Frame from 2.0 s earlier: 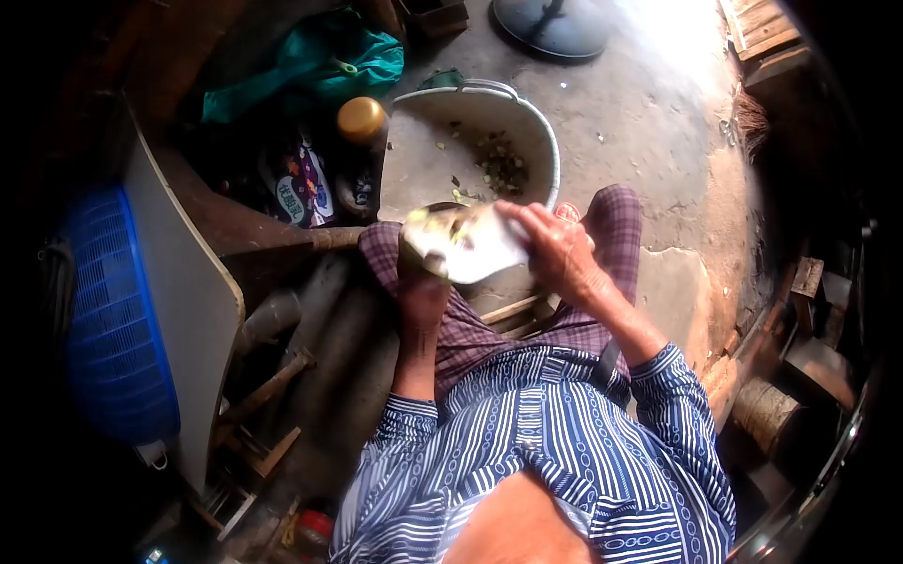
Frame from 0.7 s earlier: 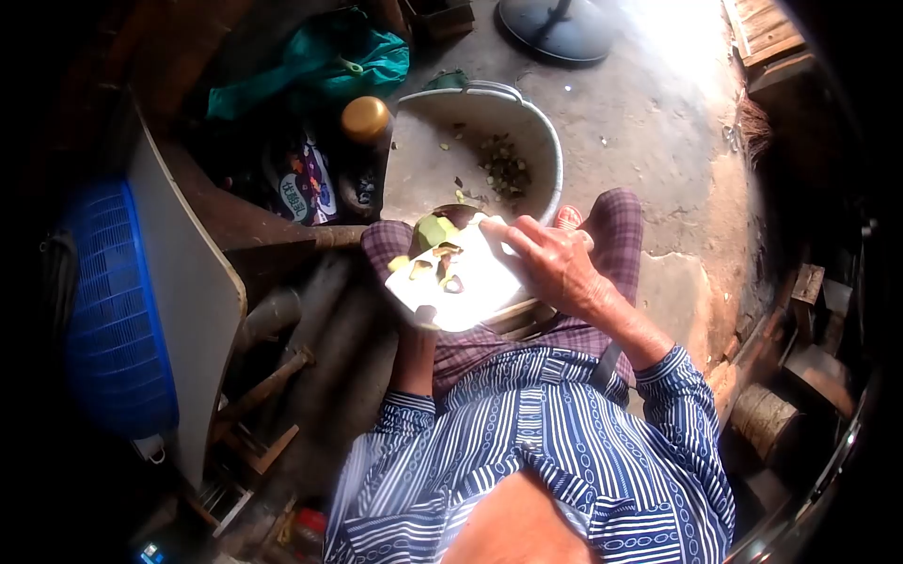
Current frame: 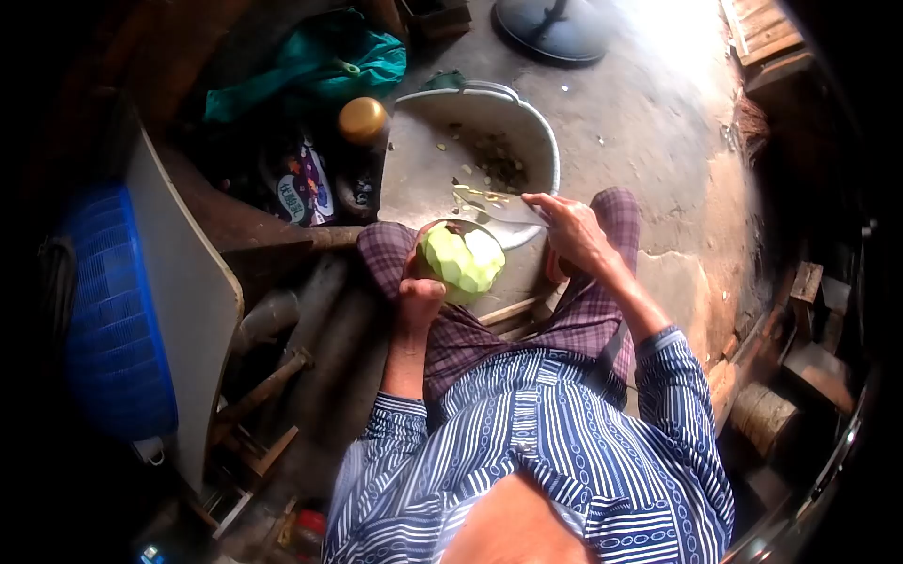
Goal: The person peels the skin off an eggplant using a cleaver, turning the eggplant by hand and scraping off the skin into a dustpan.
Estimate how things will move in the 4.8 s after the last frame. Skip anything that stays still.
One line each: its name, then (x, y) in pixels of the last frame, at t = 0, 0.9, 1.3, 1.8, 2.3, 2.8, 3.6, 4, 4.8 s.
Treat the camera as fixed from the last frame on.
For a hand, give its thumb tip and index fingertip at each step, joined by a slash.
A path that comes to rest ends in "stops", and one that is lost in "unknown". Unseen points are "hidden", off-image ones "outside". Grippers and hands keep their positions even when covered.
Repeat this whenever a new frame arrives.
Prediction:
round eggplant: (461, 259) (466, 259) (450, 237) (449, 240) (458, 239) (477, 276) (471, 248) (437, 224) (455, 258)
steel cleaver: (497, 207) (498, 219) (481, 273) (488, 272) (482, 283) (497, 227) (490, 180) (464, 264) (487, 214)
left hand: (430, 282)/(447, 224) (435, 287)/(452, 221) (430, 263)/(443, 237) (417, 276)/(454, 233) (422, 263)/(457, 221) (443, 297)/(476, 233) (431, 252)/(460, 216) (452, 263)/(400, 237) (412, 256)/(443, 232)
right hand: (544, 221)/(524, 198) (545, 230)/(525, 209) (529, 262)/(504, 222) (528, 253)/(512, 221) (525, 262)/(506, 228) (548, 242)/(524, 215) (513, 228)/(501, 202) (509, 249)/(501, 218) (522, 220)/(517, 193)

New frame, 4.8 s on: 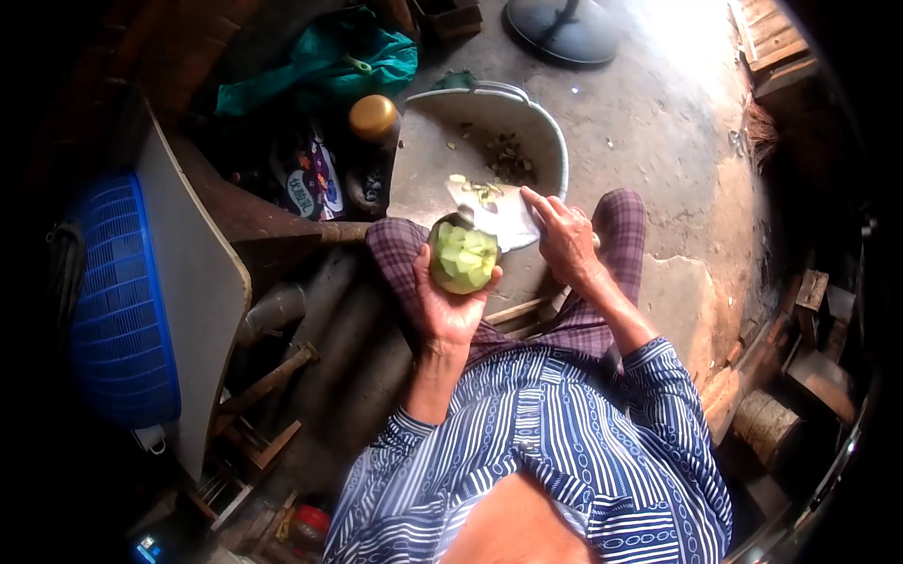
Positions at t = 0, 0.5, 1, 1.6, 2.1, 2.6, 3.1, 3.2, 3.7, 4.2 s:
round eggplant: (463, 254) (449, 226) (450, 224) (440, 246) (457, 253) (447, 234) (454, 231) (454, 230) (468, 257) (455, 236)
steel cleaver: (495, 211) (474, 264) (475, 265) (492, 235) (500, 222) (477, 270) (475, 276) (472, 287) (504, 220) (481, 275)
left hand: (420, 250)/(451, 227) (477, 262)/(460, 236) (424, 238)/(441, 221) (405, 236)/(436, 216) (411, 248)/(451, 224) (425, 263)/(435, 243) (435, 241)/(463, 226) (436, 237)/(461, 224) (447, 260)/(450, 221) (448, 243)/(452, 218)
right hand: (530, 217)/(525, 191) (511, 241)/(504, 215) (518, 241)/(504, 213) (534, 234)/(516, 208) (534, 223)/(519, 202) (521, 247)/(499, 218) (521, 253)/(499, 219) (517, 260)/(493, 224) (538, 216)/(526, 201) (521, 249)/(506, 221)

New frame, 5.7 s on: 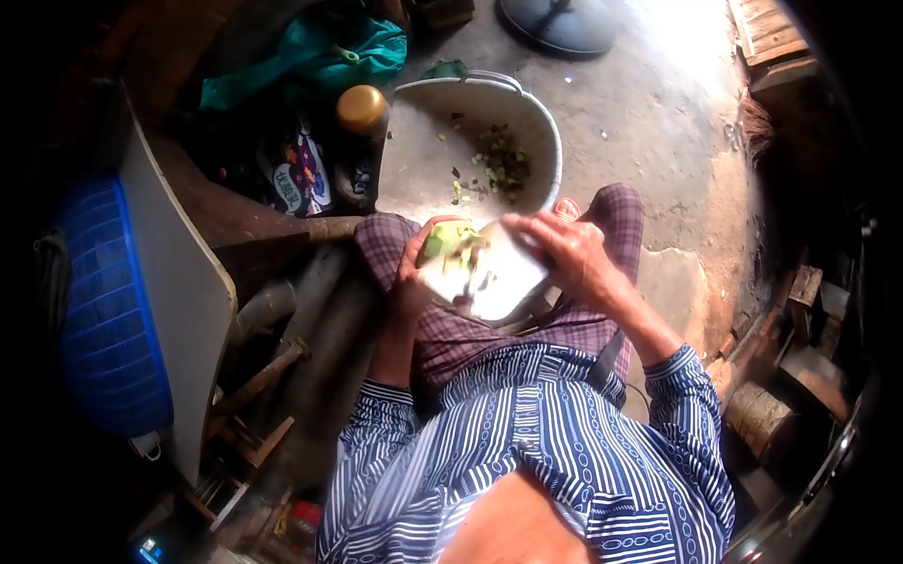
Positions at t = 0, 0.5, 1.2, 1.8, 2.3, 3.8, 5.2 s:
round eggplant: (447, 241) (453, 239) (450, 223) (486, 164) (480, 162) (497, 292) (520, 271)
steel cleaver: (485, 272) (480, 285) (522, 205) (527, 204) (530, 196) (541, 216) (503, 182)
left hand: (439, 275)/(459, 218) (461, 260)/(466, 215) (397, 214)/(459, 189) (451, 147)/(485, 137) (439, 141)/(470, 131) (516, 304)/(527, 215) (514, 293)/(515, 204)
right hand: (526, 243)/(511, 217) (526, 259)/(506, 225) (564, 197)/(550, 169) (569, 201)/(554, 172) (573, 196)/(564, 170) (576, 203)/(562, 176) (550, 244)/(562, 174)

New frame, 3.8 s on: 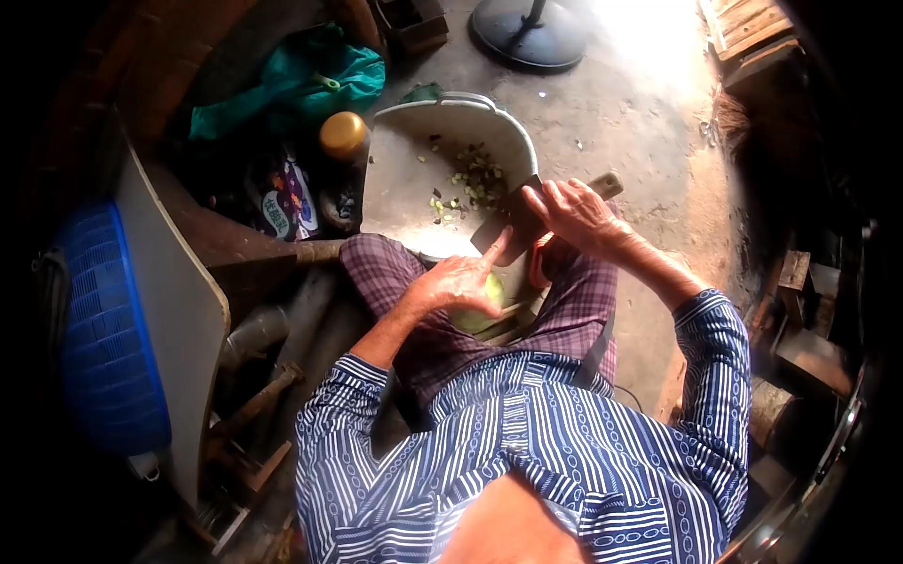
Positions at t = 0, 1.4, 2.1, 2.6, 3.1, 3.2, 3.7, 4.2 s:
round eggplant: (477, 302) (493, 277) (486, 288) (464, 299) (454, 304) (449, 306) (444, 304) (436, 301)
steel cleaver: (514, 226) (473, 196) (477, 207) (460, 222) (447, 233) (444, 237) (437, 238) (432, 237)
left hand: (495, 312)/(501, 226) (486, 297)/(485, 215) (482, 302)/(483, 231) (452, 309)/(462, 243) (436, 312)/(450, 253) (430, 313)/(447, 255) (423, 308)/(439, 257) (413, 303)/(433, 254)
right hand: (547, 210)/(531, 186) (523, 251)/(528, 183) (501, 212)/(502, 183) (491, 213)/(484, 202) (474, 212)/(468, 195) (484, 195)/(478, 182) (472, 206)/(469, 193) (481, 159)/(487, 155)

